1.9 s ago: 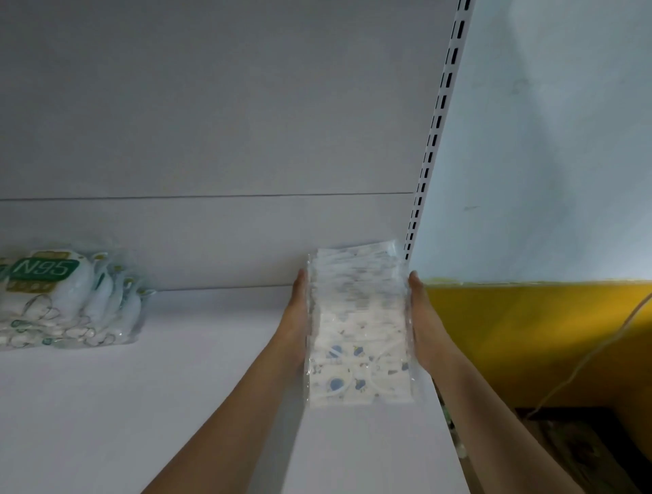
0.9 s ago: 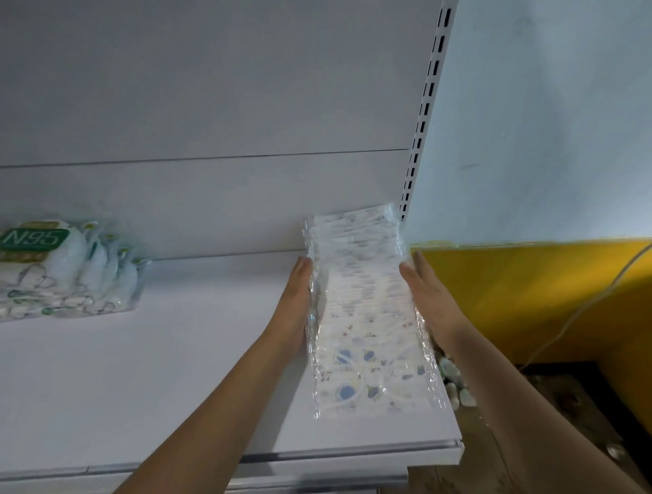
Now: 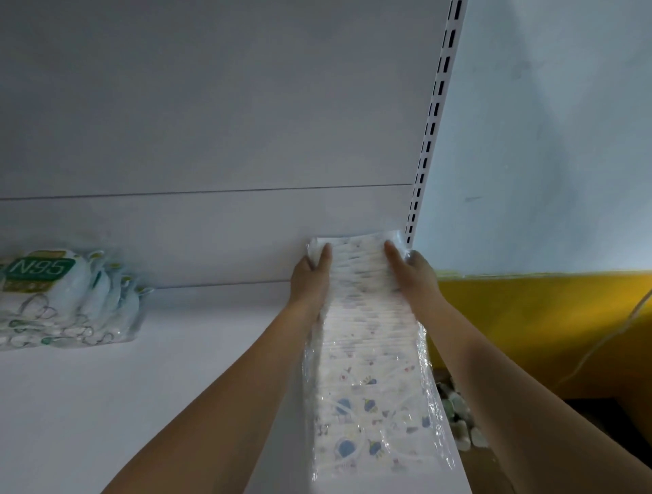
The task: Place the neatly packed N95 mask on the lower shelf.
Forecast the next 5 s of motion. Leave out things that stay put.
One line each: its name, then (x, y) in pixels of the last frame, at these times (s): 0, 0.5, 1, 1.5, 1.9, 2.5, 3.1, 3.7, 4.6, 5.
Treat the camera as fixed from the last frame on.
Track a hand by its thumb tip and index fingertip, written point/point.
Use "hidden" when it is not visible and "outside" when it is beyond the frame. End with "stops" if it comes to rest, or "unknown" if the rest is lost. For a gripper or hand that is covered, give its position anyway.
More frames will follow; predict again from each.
patterned white mask packs: (371, 351) (369, 364) (373, 365) (375, 370) (375, 365) (376, 377) (369, 368) (357, 345) stops
left hand: (329, 242)/(326, 260) (356, 296)/(335, 264) (380, 425)/(366, 343) (382, 426)/(352, 351) (360, 386)/(325, 329) (353, 382)/(321, 328) (339, 368)/(314, 323) (219, 346)/(192, 316) outside outside
right hand: (387, 242)/(393, 262) (365, 285)/(378, 251) (364, 306)/(364, 281) (364, 350)/(356, 306) (384, 300)/(400, 266) (361, 363)/(377, 296) (370, 414)/(365, 321) (155, 232)/(186, 201) outside outside

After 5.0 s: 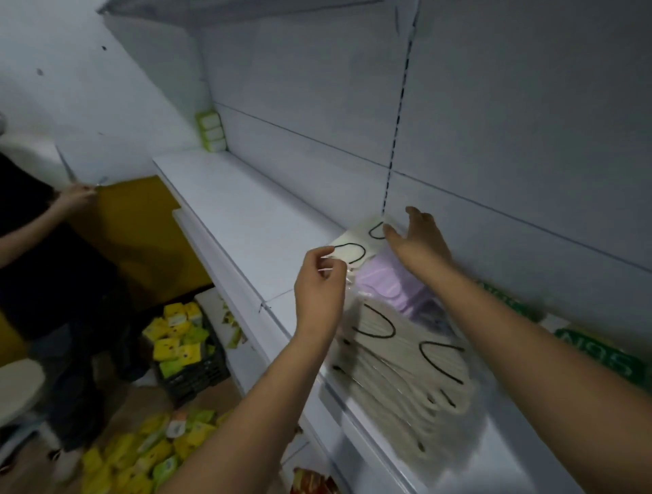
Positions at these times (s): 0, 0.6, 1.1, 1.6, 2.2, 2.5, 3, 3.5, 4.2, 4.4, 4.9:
cream mask packs with black loops: (359, 247) (357, 252) (324, 233) (441, 208) hidden outside outside outside outside outside outside
left hand: (338, 262)/(335, 248) (356, 240)/(360, 250) (305, 235)/(309, 232) (396, 207)/(411, 203) outside outside outside outside outside outside outside
right hand: (384, 223)/(407, 209) (356, 235)/(376, 250) (341, 214)/(370, 202) (502, 198)/(487, 202) unknown

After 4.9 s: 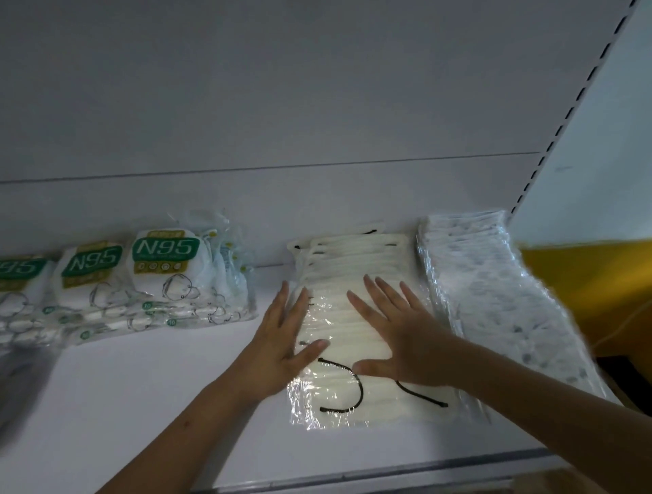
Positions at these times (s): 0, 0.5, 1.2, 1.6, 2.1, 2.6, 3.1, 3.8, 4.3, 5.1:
cream mask packs with black loops: (362, 331) (362, 331) (366, 330) (368, 340) (321, 346) stops
beige mask packs with black loops: outside outside outside outside outside outside outside (29, 389) (118, 333) (322, 247)
stack of N95 mask packs: (107, 285) (107, 285) (107, 285) (107, 285) (107, 285) (107, 285) (107, 285) (107, 285) (107, 285) (85, 285)
left hand: (324, 342)/(307, 288) (317, 248)/(312, 254) (325, 255)/(304, 244) (326, 282)/(312, 257) (170, 330)/(170, 302) outside outside outside (8, 400)/(20, 347) (227, 307)/(227, 310)
right hand: (353, 367)/(351, 293) (368, 403)/(350, 311) (365, 358)/(368, 305) (361, 387)/(355, 325) (30, 191)/(56, 162) outside/(11, 349) outside (10, 425)/(93, 319) (76, 396)/(125, 334) (334, 265)/(336, 269)

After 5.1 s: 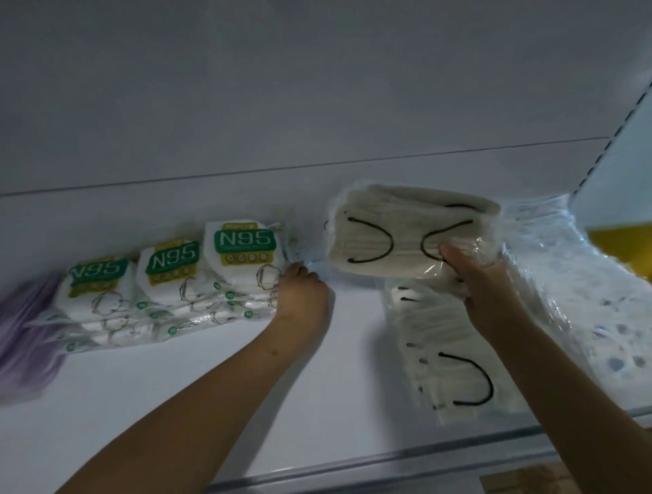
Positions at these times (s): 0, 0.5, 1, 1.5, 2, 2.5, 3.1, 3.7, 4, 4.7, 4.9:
beige mask packs with black loops: (413, 234) (350, 242) (305, 248) (314, 244) (319, 276) (321, 295) (324, 320) (322, 325) (324, 323) (324, 345) (319, 357)
stack of N95 mask packs: (175, 282) (108, 295) stops
left hand: (315, 297)/(312, 300) (259, 275)/(259, 273) (280, 265)/(278, 248) (284, 260)/(270, 245) (297, 265)/(244, 227) (317, 313)/(293, 259) (318, 360)/(299, 304) (304, 348)/(266, 306) (305, 347)/(267, 306) (303, 362)/(253, 310) (304, 370)/(253, 314)
right hand: (442, 248)/(446, 252) (378, 248)/(376, 245) (344, 249)/(334, 243) (354, 254)/(341, 244) (344, 257)/(358, 231) (344, 236)/(355, 214) (308, 275)/(318, 264) (298, 251)/(305, 250) (281, 251)/(298, 249) (259, 301)/(272, 277) (266, 322)/(273, 281)

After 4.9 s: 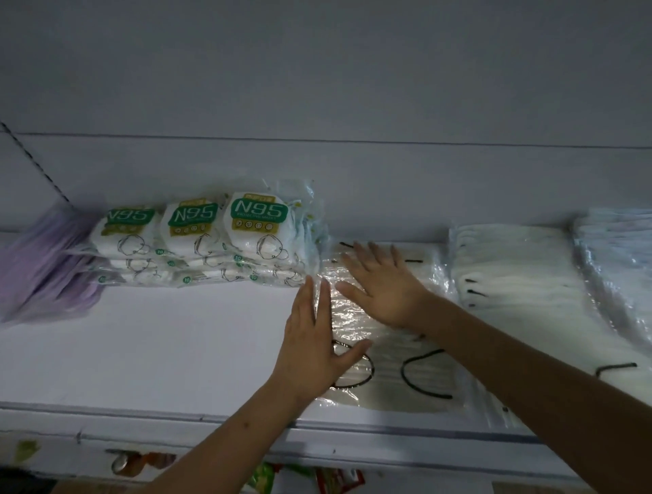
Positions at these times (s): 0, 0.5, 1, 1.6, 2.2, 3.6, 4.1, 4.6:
beige mask packs with black loops: (387, 328) (380, 318) (393, 322) (405, 322) (410, 333) hidden hidden hidden
purple mask packs: (46, 265) (46, 265) (46, 265) (46, 265) (46, 265) (10, 258) outside outside
left hand: (369, 338)/(324, 278) (365, 329)/(332, 271) (379, 349)/(353, 290) (373, 339)/(335, 286) (386, 350)/(350, 292) (27, 267)/(23, 260) outside/(12, 269) outside
right hand: (343, 285)/(342, 251) (367, 320)/(382, 284) (365, 278)/(375, 247) (351, 269)/(355, 234) (372, 296)/(378, 260) (57, 261)/(54, 276) outside/(35, 269) outside/(24, 269)

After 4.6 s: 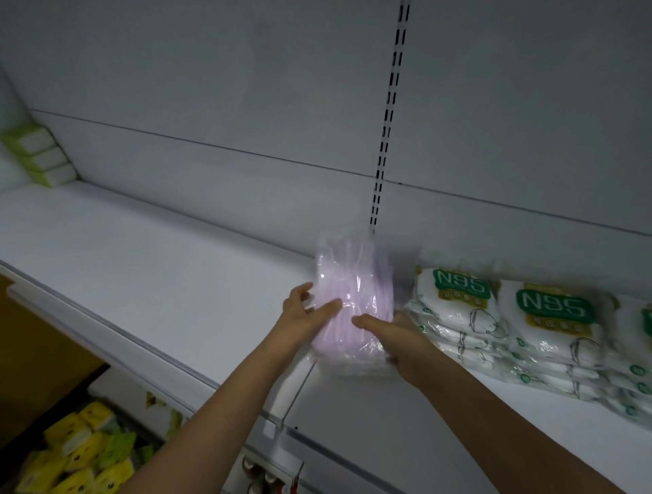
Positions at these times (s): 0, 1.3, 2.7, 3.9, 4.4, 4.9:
purple mask packs: (354, 300) outside outside outside outside outside
stack of N95 mask packs: (550, 331) (582, 348) (548, 328) (471, 310) (461, 306) (449, 299)
left hand: (342, 301)/(320, 285) outside outside outside/(604, 272) (630, 373)/(610, 282) (623, 366)/(595, 300)
right hand: (349, 320)/(356, 308) outside outside outside outside outside

